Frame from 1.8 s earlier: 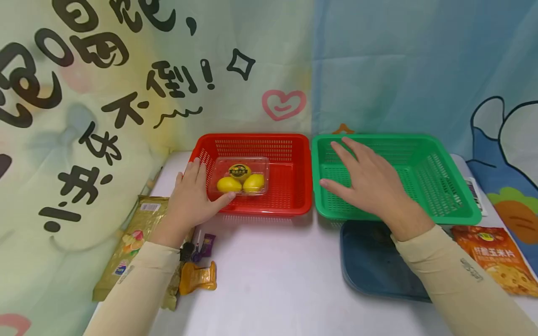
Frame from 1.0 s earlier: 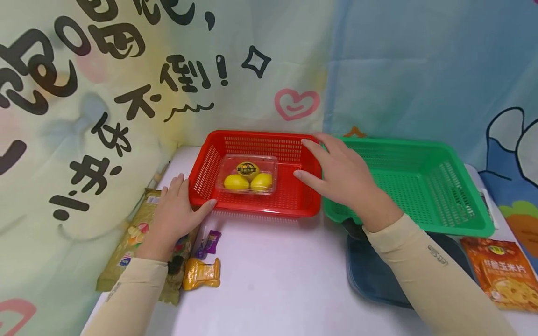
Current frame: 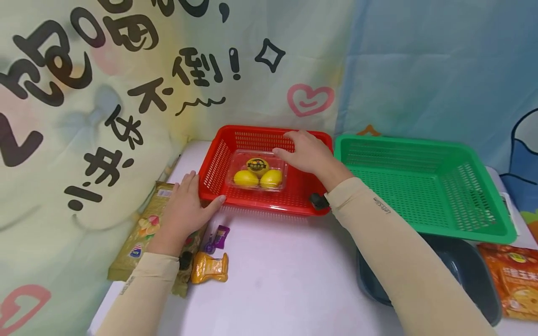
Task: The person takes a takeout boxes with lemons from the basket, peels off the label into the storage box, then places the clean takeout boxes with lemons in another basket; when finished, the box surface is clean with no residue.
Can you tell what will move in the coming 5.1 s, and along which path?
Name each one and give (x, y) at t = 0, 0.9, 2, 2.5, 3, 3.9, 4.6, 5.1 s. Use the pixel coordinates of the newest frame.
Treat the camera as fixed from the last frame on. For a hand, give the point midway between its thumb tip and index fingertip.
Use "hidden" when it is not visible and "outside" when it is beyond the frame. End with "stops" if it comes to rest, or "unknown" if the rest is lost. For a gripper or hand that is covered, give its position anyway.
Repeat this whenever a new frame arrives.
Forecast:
clear plastic box of lemons: (257, 172) (257, 172) (256, 169) (256, 167) (259, 165) (262, 158) (282, 183) (296, 217)
round black and gold label: (257, 165) (257, 165) (256, 163) (255, 163) (256, 159) (260, 151) (279, 177) (294, 213)
right hand: (287, 146) (287, 159) (283, 161) (281, 159) (285, 155) (296, 148) (319, 170) (333, 202)

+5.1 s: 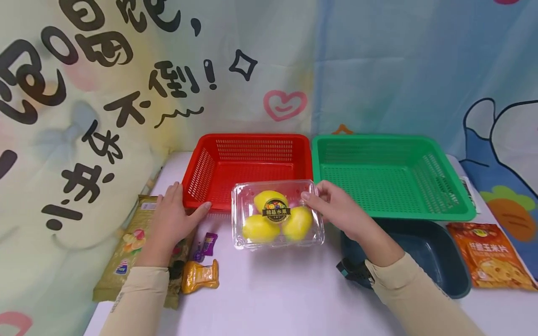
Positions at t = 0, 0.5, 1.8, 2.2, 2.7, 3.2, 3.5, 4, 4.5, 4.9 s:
clear plastic box of lemons: (277, 215) (280, 248) (272, 263) stops
round black and gold label: (276, 211) (277, 245) (271, 259) stops
left hand: (206, 192) (206, 192) (204, 193) (204, 193) (205, 194) (213, 210) (224, 228) (246, 257) (250, 261) unknown
right hand: (311, 198) (313, 230) (305, 246) (305, 244) stops

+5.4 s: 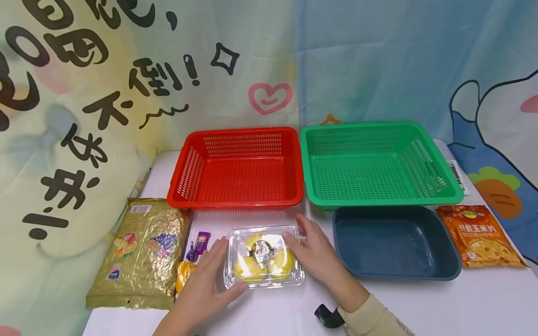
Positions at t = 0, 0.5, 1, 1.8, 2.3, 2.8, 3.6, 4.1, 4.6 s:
right hand: (294, 222) (270, 226) (253, 243) (257, 254) (259, 251) (260, 250) (264, 250) (265, 250) (268, 249)

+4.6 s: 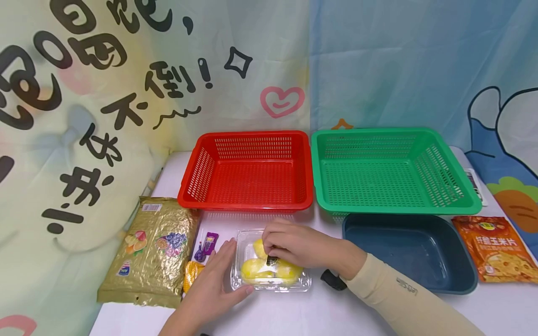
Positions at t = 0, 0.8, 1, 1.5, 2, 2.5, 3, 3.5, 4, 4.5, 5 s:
round black and gold label: (272, 259) (276, 258) (277, 258) (279, 256) (279, 255) (283, 255) (286, 256) (302, 256) (326, 234) (347, 230) (366, 234)
right hand: (275, 252) (282, 252) (283, 251) (286, 251) (290, 253) (296, 255) (300, 256) (311, 248) (333, 228) (353, 222) (372, 227)

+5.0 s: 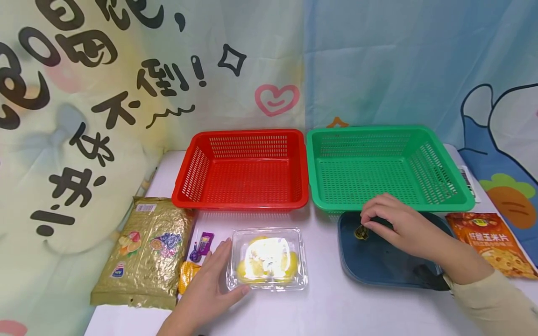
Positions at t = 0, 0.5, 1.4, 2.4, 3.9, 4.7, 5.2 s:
round black and gold label: (361, 232) (370, 242) (371, 254) (365, 251) stops
right hand: (367, 225) (375, 234) (369, 246) (359, 242) (364, 250) (401, 199) (442, 180)

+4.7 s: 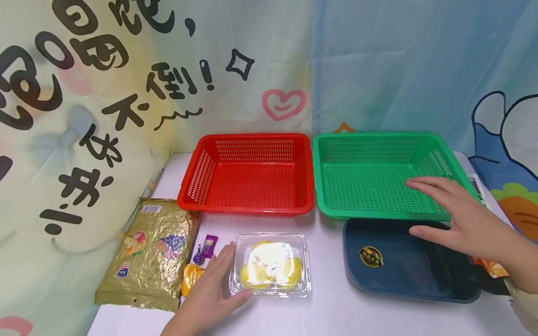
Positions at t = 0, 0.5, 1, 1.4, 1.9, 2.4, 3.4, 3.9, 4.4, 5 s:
right hand: (409, 206) (451, 188) (466, 191) (466, 195) stops

